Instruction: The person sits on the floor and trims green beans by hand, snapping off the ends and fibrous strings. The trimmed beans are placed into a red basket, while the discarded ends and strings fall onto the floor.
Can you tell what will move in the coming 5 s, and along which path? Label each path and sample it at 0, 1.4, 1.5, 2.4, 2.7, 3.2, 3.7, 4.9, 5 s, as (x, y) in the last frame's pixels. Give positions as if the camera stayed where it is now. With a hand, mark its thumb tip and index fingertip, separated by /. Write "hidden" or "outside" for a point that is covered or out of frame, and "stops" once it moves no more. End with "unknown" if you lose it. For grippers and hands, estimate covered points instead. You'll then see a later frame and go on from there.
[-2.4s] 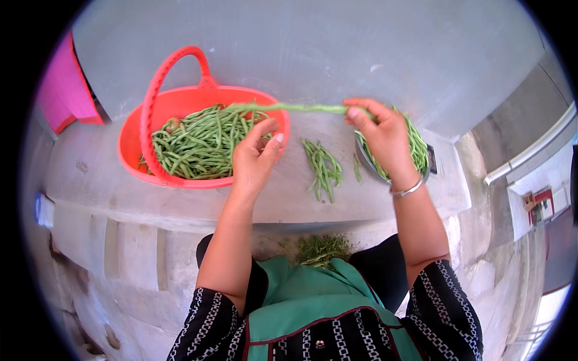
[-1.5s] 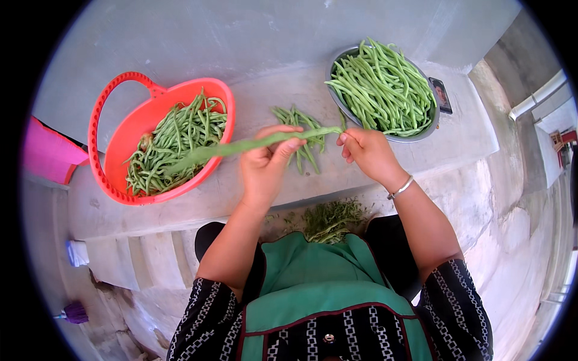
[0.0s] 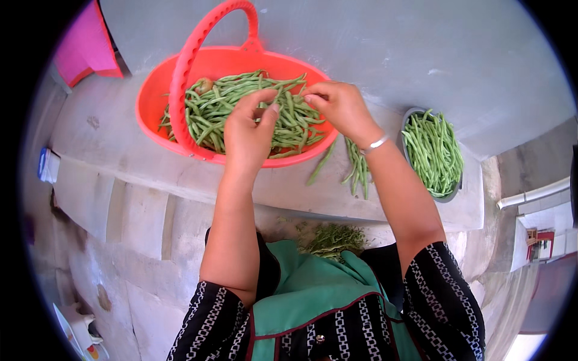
short green bean: (294, 94) (382, 165) (386, 161) hidden hidden hidden hidden hidden hidden
curved green bean: hidden hidden hidden hidden hidden hidden (360, 112) (368, 158) (364, 158)
left hand: (277, 107)/(277, 94) (374, 152)/(374, 144) (373, 150)/(373, 137) (358, 139)/(353, 137) (366, 159)/(364, 156) (237, 100)/(239, 91) (336, 126)/(332, 108) (367, 145)/(372, 143) (356, 134)/(363, 131)
right hand: (312, 102)/(308, 100) (406, 185)/(408, 179) (407, 186)/(409, 182) (384, 206)/(386, 204) (362, 213)/(363, 210) (272, 121)/(269, 121) (364, 111)/(362, 106) (426, 172)/(417, 174) (418, 171)/(407, 174)

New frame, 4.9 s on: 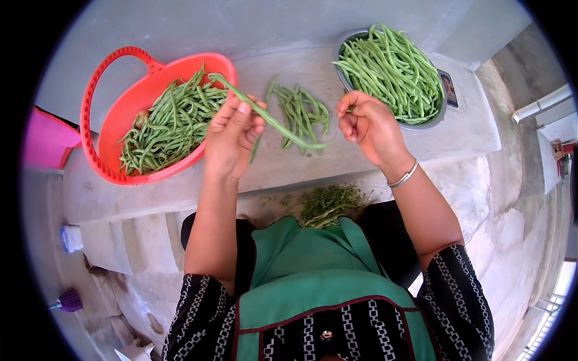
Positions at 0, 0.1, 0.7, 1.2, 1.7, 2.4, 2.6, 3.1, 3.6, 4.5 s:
curved green bean: (266, 117) (261, 119) (264, 131) (297, 136) (272, 140) stops
wavy green bean: hidden hidden hidden hidden hidden (204, 39) (261, 58) (300, 135) (304, 152) (271, 137)
left hand: (246, 106)/(255, 100) (224, 103)/(235, 95) (242, 101)/(254, 94) (299, 110)/(302, 111) (188, 112)/(189, 103) (144, 125)/(144, 116) (183, 113)/(187, 101) (309, 146)/(312, 140) (305, 137)/(309, 140) (229, 101)/(248, 95)
right hand: (350, 100)/(339, 108) (344, 103)/(331, 113) (311, 154)/(308, 161) (313, 161)/(313, 157) (222, 138)/(220, 135) (170, 72)/(172, 68) (217, 85)/(216, 80) (330, 113)/(319, 111) (328, 126)/(324, 118) (324, 171)/(325, 165)

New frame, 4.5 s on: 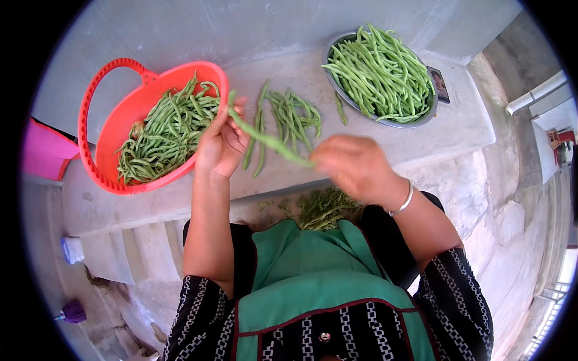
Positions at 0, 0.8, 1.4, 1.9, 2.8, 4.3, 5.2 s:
wavy green bean: (266, 140) (286, 136) (286, 136) (286, 136) hidden hidden hidden
green bean: hidden hidden (174, 95) (189, 94) (290, 120) hidden hidden
left hand: (223, 106)/(241, 100) (269, 101)/(265, 97) (139, 133)/(142, 124) (158, 115)/(166, 107) (268, 112)/(278, 108) (274, 106)/(275, 108) (143, 133)/(146, 126)
right hand: (316, 171)/(318, 165) (288, 202)/(282, 195) (182, 105)/(188, 104) (196, 104)/(204, 107) (324, 150)/(325, 145) (300, 136)/(301, 136) (187, 100)/(183, 100)

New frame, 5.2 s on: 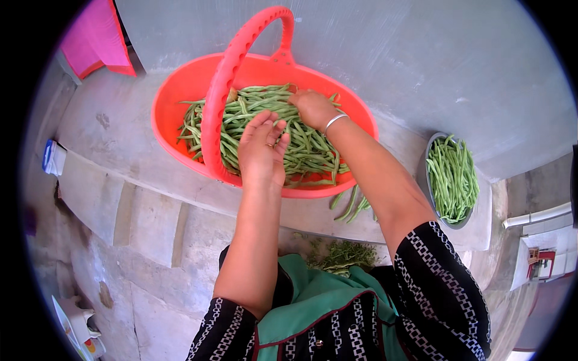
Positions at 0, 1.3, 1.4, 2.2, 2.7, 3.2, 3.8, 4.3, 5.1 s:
green bean: hidden (419, 191) (409, 211) (345, 269) (375, 247) (397, 216) (402, 198) (381, 171) (389, 188)
green bean: hidden hidden hidden (324, 285) (395, 255) (432, 200) (422, 203) (397, 180) (410, 200)
left hand: (269, 120)/(268, 112) (416, 194)/(418, 192) (407, 209)/(410, 207) (332, 265)/(326, 261) (381, 239)/(378, 237) (416, 207)/(416, 197) (411, 209)/(410, 203) (399, 172)/(393, 168) (396, 194)/(397, 184)
right hand: (301, 107)/(294, 104) (414, 207)/(404, 204) (410, 222)/(400, 219) (323, 277)/(321, 278) (386, 249)/(375, 253) (430, 203)/(418, 180) (437, 205)/(440, 203) (409, 232)/(408, 226) (409, 205)/(407, 199)

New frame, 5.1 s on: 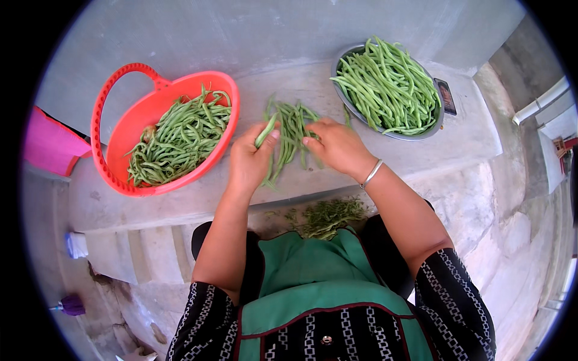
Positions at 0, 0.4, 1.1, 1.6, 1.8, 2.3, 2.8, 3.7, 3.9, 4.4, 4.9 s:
green bean: (266, 134) (284, 149) (262, 129) (262, 118) (266, 113) (282, 136) (304, 134) hidden hidden hidden hidden
left hand: (277, 135)/(276, 125) (298, 153)/(297, 143) (224, 115)/(225, 108) (225, 117)/(222, 111) (227, 118)/(215, 107) (304, 151)/(308, 139) (302, 139)/(300, 131) (237, 127)/(238, 120) (172, 138)/(171, 130) (116, 170)/(113, 162) (142, 150)/(144, 141)
right hand: (306, 139)/(307, 134) (308, 146)/(309, 139) (318, 162)/(315, 154) (306, 150)/(318, 155) (319, 132)/(326, 140) (317, 153)/(326, 153) (310, 140)/(320, 143) (257, 166)/(254, 159) (193, 159)/(193, 154) (155, 173)/(148, 164) (193, 123)/(185, 101)

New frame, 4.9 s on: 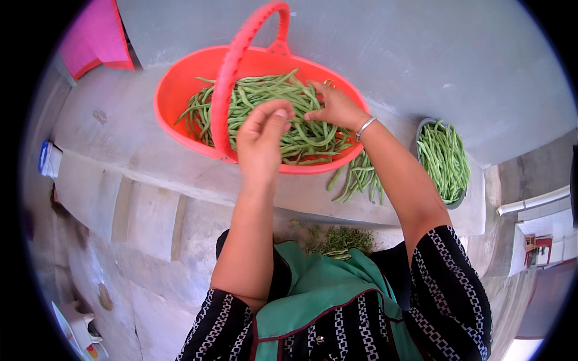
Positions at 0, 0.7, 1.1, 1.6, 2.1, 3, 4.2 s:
long green bean: hidden (368, 93) (412, 92) (432, 82) (407, 124) (425, 197) (430, 207)
slender green bean: hidden (354, 106) (401, 94) (419, 84) hidden hidden hidden
left hand: (281, 112)/(287, 104) (307, 114)/(308, 106) (336, 123)/(339, 117) (340, 119)/(334, 91) (354, 116)/(351, 103) (416, 203)/(417, 196) (424, 209)/(434, 202)
right hand: (309, 113)/(308, 86) (380, 80)/(372, 77) (433, 93)/(427, 87) (452, 83)/(445, 77) (415, 107)/(401, 101) (435, 202)/(438, 198) (433, 212)/(437, 211)

